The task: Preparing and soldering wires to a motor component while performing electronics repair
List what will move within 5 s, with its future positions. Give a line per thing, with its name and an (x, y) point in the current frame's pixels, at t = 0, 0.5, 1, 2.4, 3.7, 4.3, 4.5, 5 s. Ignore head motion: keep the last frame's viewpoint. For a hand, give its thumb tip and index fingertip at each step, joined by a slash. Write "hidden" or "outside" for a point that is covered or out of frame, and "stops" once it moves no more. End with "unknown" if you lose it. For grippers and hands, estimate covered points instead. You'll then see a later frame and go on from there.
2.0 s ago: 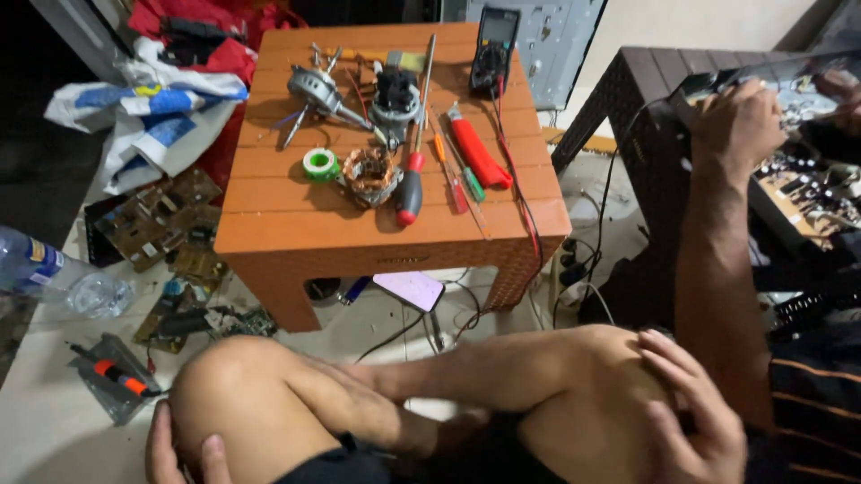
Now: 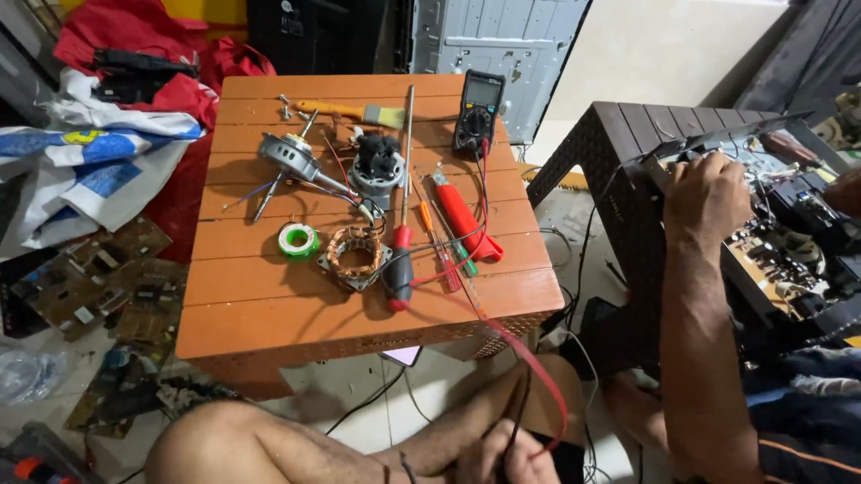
gray multimeter probe with black lead: (509, 450) (474, 461) hidden (252, 340) (290, 290) stops
red multimeter probe with red lead: (527, 460) (493, 447) (445, 461) (422, 225) (397, 239) stops
right hand: (690, 160)/(708, 175) (697, 161)/(719, 175) (698, 160)/(717, 176) (432, 241)/(418, 236) (386, 244)/(387, 236) (387, 238)/(384, 228) stops

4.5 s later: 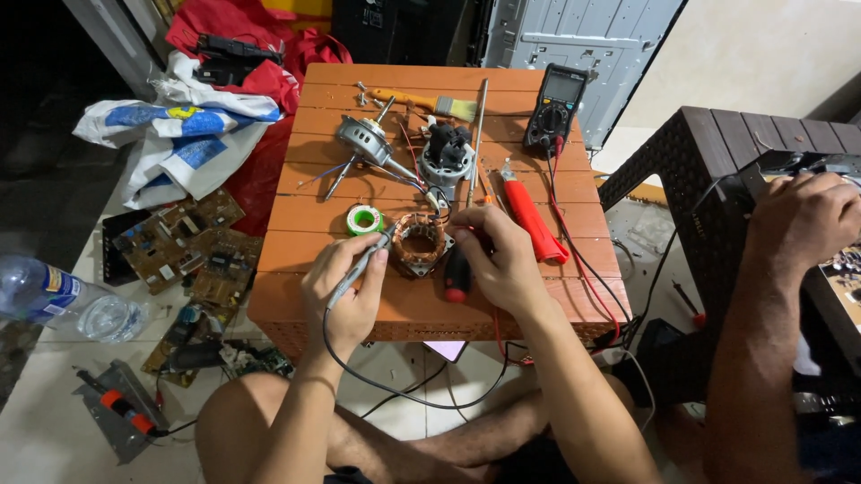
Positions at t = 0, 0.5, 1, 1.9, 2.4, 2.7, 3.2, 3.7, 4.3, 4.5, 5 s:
gray multimeter probe with black lead: (358, 268) (358, 267) (358, 269) (355, 272) (355, 272) (347, 284) (348, 287) stops
left hand: (385, 249)/(380, 237) (385, 249)/(380, 238) (385, 250)/(380, 238) (382, 249)/(380, 240) (381, 250)/(379, 240) (375, 257)/(378, 249) stops
right hand: (453, 229)/(448, 217) (451, 233)/(447, 221) (445, 239)/(445, 227) (455, 235)/(455, 231) stops

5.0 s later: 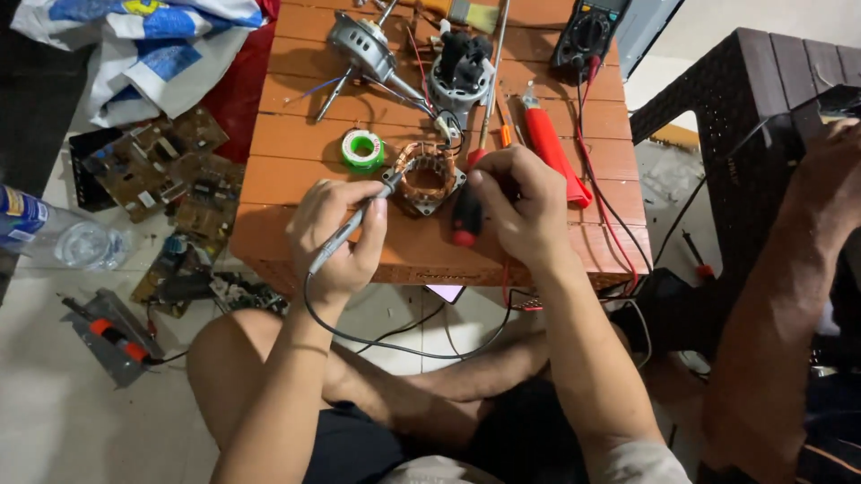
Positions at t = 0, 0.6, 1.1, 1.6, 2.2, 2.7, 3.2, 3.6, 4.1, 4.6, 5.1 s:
gray multimeter probe with black lead: (350, 227) (352, 226) (352, 223) (385, 387) (413, 325) stops
red multimeter probe with red lead: hidden hidden hidden hidden hidden hidden hidden hidden (463, 293) (485, 301) (481, 274)
small green-handled screwdriver: hidden hidden hidden hidden hidden hidden hidden hidden (576, 223) (569, 210) (563, 200)
left hand: (379, 194)/(383, 189) (379, 194)/(383, 186) (379, 198)/(375, 183) (402, 384)/(414, 360) (389, 151)/(379, 168) (401, 152)/(386, 168) (400, 157)/(385, 159) (394, 142)/(388, 150) (458, 312)/(449, 282) (508, 298)/(511, 288) (510, 300)/(510, 285)
right hand: (472, 171)/(473, 171) (472, 170)/(476, 173) (485, 164)/(482, 167) (504, 157)/(508, 147) (503, 153)/(495, 156) (505, 152)/(494, 156) (506, 151)/(497, 154) (523, 149)/(501, 150) (478, 299)/(467, 282) (502, 227)/(492, 209) (561, 212)/(571, 196)

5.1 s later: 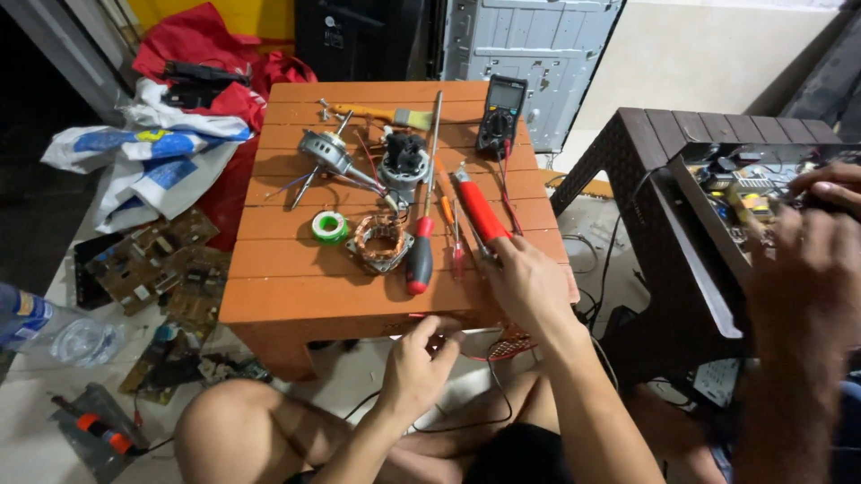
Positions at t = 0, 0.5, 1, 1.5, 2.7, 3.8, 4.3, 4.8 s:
copper-wound motor stator: (381, 242) (381, 242) (381, 242) (361, 245) (370, 244) (386, 256) (386, 258) (380, 251)
small green-handled screwdriver: (487, 251) (518, 224) (421, 210) (401, 222) hidden hidden hidden hidden
left hand: (458, 342)/(458, 330) (454, 420)/(458, 409) (389, 277)/(320, 204) (386, 279)/(339, 221) (392, 279)/(347, 220) (391, 229)/(387, 229) (386, 236)/(383, 235) (368, 224)/(362, 216)
right hand: (488, 261)/(494, 247) (520, 225)/(513, 211) (394, 222)/(392, 210) (387, 231)/(387, 223) (479, 199)/(490, 186) (389, 227)/(395, 225) (388, 234)/(393, 230) (415, 252)/(414, 246)

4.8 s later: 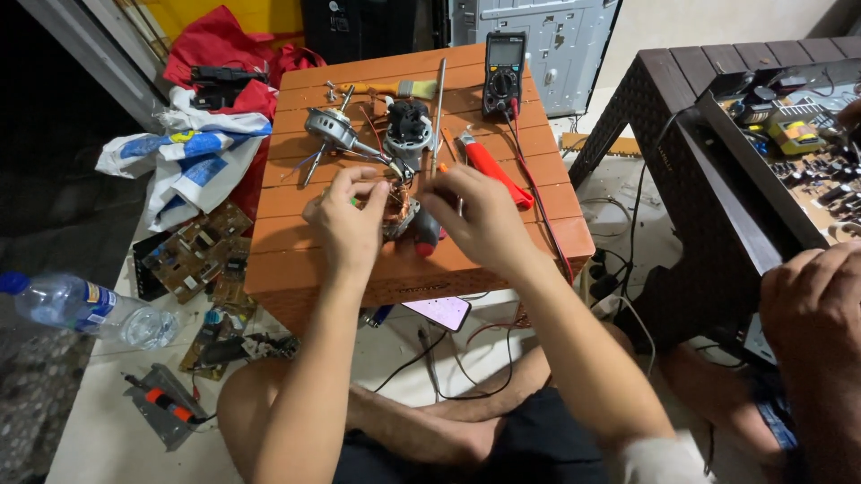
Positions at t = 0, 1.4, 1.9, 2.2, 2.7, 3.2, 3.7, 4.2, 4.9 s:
left hand: (386, 188)/(379, 180) (384, 198)/(384, 199) (383, 197)/(382, 193) (387, 194)/(386, 189) (391, 195)/(392, 186) (394, 202)/(397, 197) (399, 206)/(401, 199) (398, 205)/(392, 201) (388, 183)/(394, 194)
right hand: (426, 204)/(425, 199) (445, 374)/(440, 371) (443, 377)/(440, 375) (443, 379)/(439, 377) (443, 380)/(440, 380) (443, 380)/(440, 380) (441, 380)/(440, 381) (441, 379)/(440, 380) (414, 189)/(402, 179)

